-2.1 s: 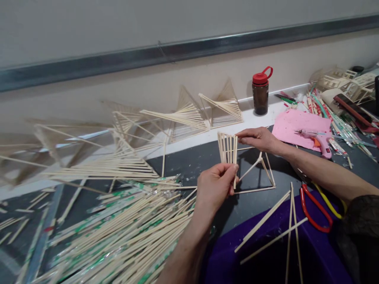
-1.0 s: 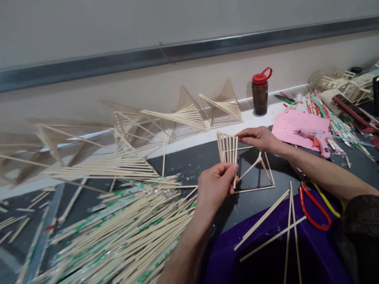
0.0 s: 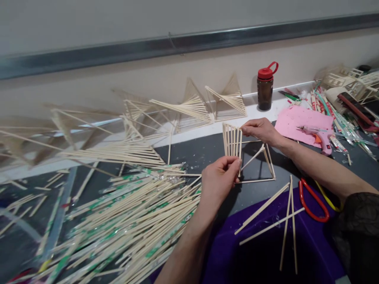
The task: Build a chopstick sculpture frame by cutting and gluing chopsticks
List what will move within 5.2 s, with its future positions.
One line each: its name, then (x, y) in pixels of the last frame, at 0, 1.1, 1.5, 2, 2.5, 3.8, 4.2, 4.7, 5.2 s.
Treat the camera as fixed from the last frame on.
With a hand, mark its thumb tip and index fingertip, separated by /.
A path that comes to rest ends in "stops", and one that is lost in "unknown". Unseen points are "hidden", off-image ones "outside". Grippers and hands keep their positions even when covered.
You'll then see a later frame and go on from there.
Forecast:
left hand: (240, 160)/(240, 163) (242, 175)/(247, 175) (246, 176)/(247, 174) (244, 174)/(247, 175) (243, 174)/(246, 175) (245, 175)/(246, 174) (240, 172)/(247, 174) stops

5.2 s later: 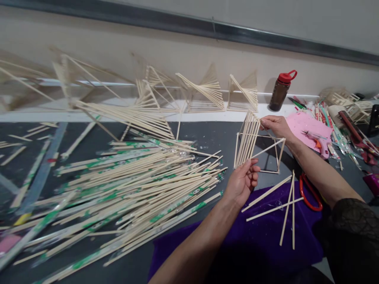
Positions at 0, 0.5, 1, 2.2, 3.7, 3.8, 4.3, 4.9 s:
pink hot glue gun: (321, 141) (321, 141) (321, 141) (321, 141) hidden (344, 121) (312, 121) (292, 122)

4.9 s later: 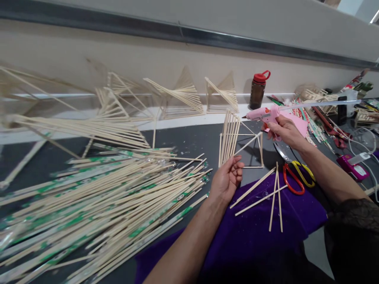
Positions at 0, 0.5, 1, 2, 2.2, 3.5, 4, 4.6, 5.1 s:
pink hot glue gun: (266, 117) (264, 117) (263, 117) (263, 118) (263, 118) (264, 119) (264, 118) (263, 118) (288, 114)
right hand: (266, 123)/(264, 126) (264, 124)/(262, 127) (263, 125)/(262, 128) (263, 126)/(261, 129) (263, 126)/(262, 130) (263, 127)/(264, 132) (264, 127)/(266, 132) (263, 126)/(264, 133) (291, 117)/(291, 124)

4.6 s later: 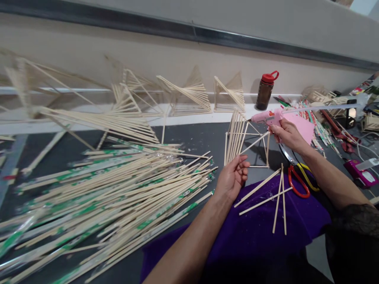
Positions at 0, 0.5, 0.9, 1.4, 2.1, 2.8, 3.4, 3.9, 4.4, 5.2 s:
pink hot glue gun: (272, 118) (296, 115) (303, 134) (302, 135) stops
right hand: (271, 126)/(270, 133) (299, 118)/(298, 125) (299, 132)/(297, 139) (283, 127)/(284, 131) (249, 121)/(248, 124) (245, 121)/(247, 122) stops

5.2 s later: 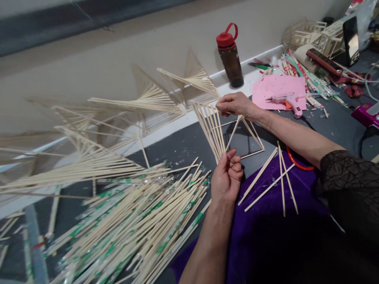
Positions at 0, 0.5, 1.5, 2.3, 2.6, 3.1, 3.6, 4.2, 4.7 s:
left hand: (226, 152)/(234, 152) (227, 151)/(235, 153) (227, 152)/(235, 152) (229, 147)/(238, 149) (229, 148)/(239, 149) (235, 151)/(243, 157) (206, 139)/(201, 134) (230, 142)/(227, 137) (233, 147)/(231, 148)
right hand: (216, 107)/(219, 110) (214, 106)/(218, 111) (215, 108)/(220, 114) (248, 95)/(246, 101) (251, 104)/(248, 105) (248, 103)/(244, 102) (248, 128)/(243, 113) (243, 115)/(231, 111) (248, 126)/(240, 117)

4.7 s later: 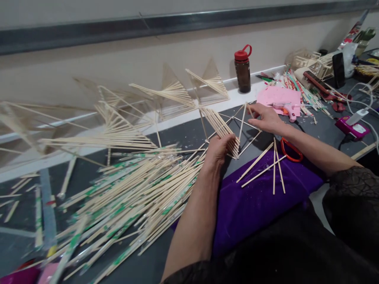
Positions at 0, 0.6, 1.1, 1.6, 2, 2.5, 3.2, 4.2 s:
pink hot glue gun: (288, 109) (287, 108) (292, 96) (280, 121) (266, 134) (265, 136) (265, 136) (267, 134)
right hand: (251, 121)/(245, 113) (293, 109)/(294, 107) (296, 104)/(298, 108) (282, 128)/(279, 131) (269, 143)/(268, 149) (268, 145)/(269, 150) (268, 145)/(263, 145) (269, 143)/(267, 146)

